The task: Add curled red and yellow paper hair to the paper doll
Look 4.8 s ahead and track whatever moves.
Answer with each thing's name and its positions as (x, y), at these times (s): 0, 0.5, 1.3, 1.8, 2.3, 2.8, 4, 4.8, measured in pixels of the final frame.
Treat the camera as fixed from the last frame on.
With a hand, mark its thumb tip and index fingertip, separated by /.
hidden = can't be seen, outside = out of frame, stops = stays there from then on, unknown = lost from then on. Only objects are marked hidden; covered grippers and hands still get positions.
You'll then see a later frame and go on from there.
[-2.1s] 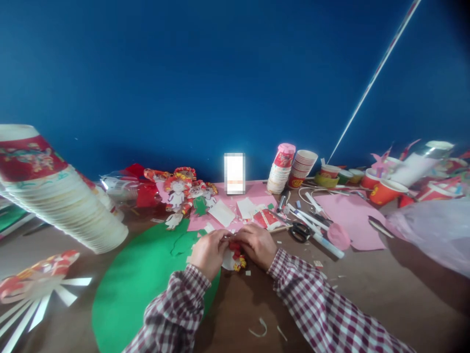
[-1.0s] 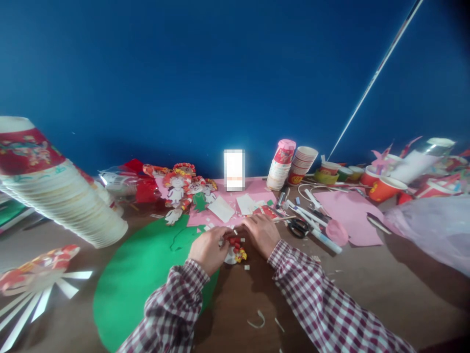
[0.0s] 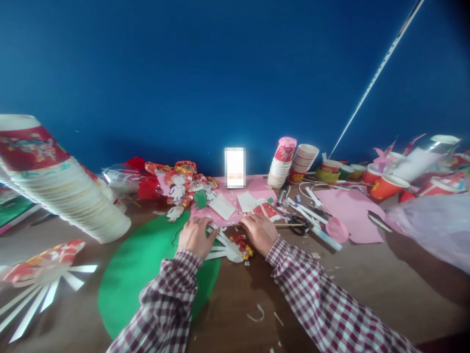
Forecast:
white paper doll head with red and yellow curls: (234, 251) (237, 256) (230, 275) (236, 258) (237, 265) (237, 267) (234, 273) (234, 273)
left hand: (219, 230)/(213, 224) (220, 228)/(219, 228) (230, 239)/(233, 227) (228, 229)/(226, 228) (231, 232)/(230, 229) (232, 234)/(232, 232) (233, 231)/(234, 235) (231, 228)/(227, 244)
right hand: (243, 224)/(241, 225) (242, 224)/(241, 226) (241, 225)/(240, 227) (241, 226)/(240, 226) (242, 226)/(234, 223) (241, 227)/(234, 224) (236, 231)/(231, 226) (236, 233)/(230, 230)

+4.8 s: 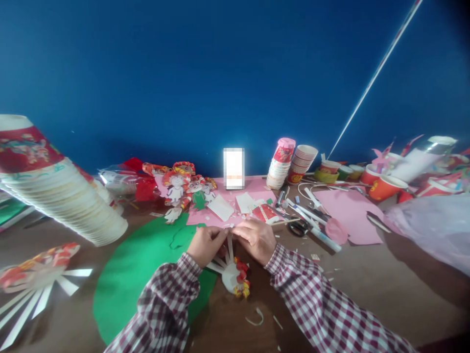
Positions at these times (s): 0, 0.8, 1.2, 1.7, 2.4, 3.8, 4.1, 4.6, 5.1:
thin wooden stick: (269, 225) (273, 230) (273, 231) (274, 232) stops
left hand: (230, 230)/(225, 246) (231, 232)/(227, 242) (231, 234)/(229, 242) (231, 237)/(230, 240) (229, 240)/(228, 242) (230, 234)/(229, 237) (230, 237)/(229, 236) (229, 236)/(229, 235) (230, 233)/(227, 247)

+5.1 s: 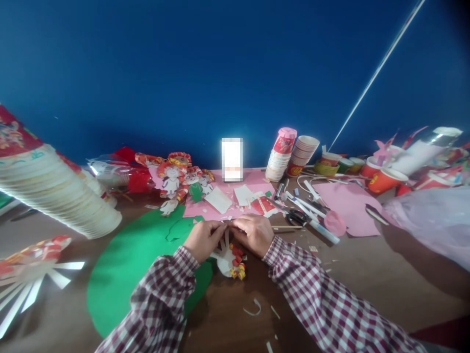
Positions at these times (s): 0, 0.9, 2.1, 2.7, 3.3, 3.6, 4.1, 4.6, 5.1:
left hand: (227, 226)/(225, 240) (226, 230)/(227, 236) (225, 232)/(229, 228) (226, 228)/(228, 234) (226, 232)/(229, 229) (227, 232)/(229, 230) (227, 234)/(231, 229) (227, 229)/(227, 234) (227, 232)/(229, 229)

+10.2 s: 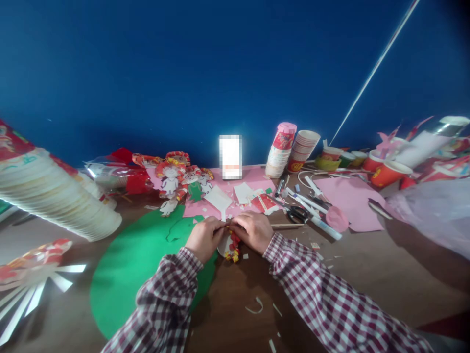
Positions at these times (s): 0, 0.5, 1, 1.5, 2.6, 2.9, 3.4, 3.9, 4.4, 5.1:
white paper doll head with red and yellow curls: (228, 245) (228, 246) (227, 246) (228, 247) (225, 247) (226, 248) (227, 244) (226, 244) (226, 242) (222, 231)
thin wooden stick: (272, 227) (272, 223) (271, 223) (271, 224) (266, 217) (266, 215) (261, 211) (261, 211) (263, 209) (249, 196)
left hand: (225, 227)/(230, 225) (224, 229)/(228, 230) (222, 232)/(228, 229) (224, 233)/(228, 232) (219, 228)/(224, 231) (221, 228)/(224, 230) (221, 225)/(223, 226) (222, 225)/(223, 227) (223, 225)/(225, 226) (218, 216)/(219, 215)
right hand: (230, 227)/(233, 227) (231, 227)/(227, 225) (231, 229)/(230, 227) (229, 229)/(231, 229) (227, 233)/(227, 229) (227, 237)/(226, 232) (226, 234)/(227, 229) (227, 233)/(226, 227) (234, 223)/(229, 218) (237, 222)/(237, 215)

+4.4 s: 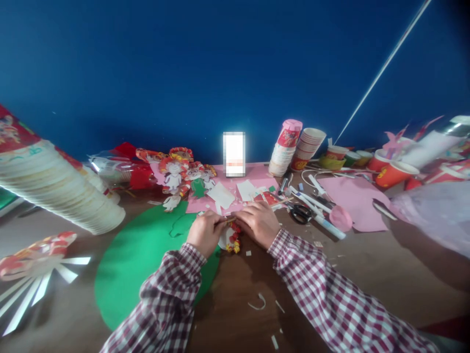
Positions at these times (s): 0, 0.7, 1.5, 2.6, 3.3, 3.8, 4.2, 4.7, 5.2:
white paper doll head with red and yellow curls: (230, 238) (226, 227) (236, 232) (230, 237) (229, 240) stops
thin wooden stick: (267, 207) (254, 193) (266, 203) (264, 210) stops
left hand: (226, 222)/(228, 223) (222, 212)/(223, 212) (228, 217)/(232, 214) (227, 221)/(227, 223) (227, 227)/(225, 227) (225, 227)/(225, 226) (225, 228)/(226, 227) (220, 227)/(226, 227) (226, 229)/(223, 230)
right hand: (238, 220)/(233, 215) (242, 219)/(241, 212) (237, 216)/(234, 217) (239, 218)/(238, 219) (235, 223)/(235, 223) (233, 228)/(225, 225) (232, 228)/(225, 225) (234, 224)/(230, 221) (234, 227)/(232, 225)

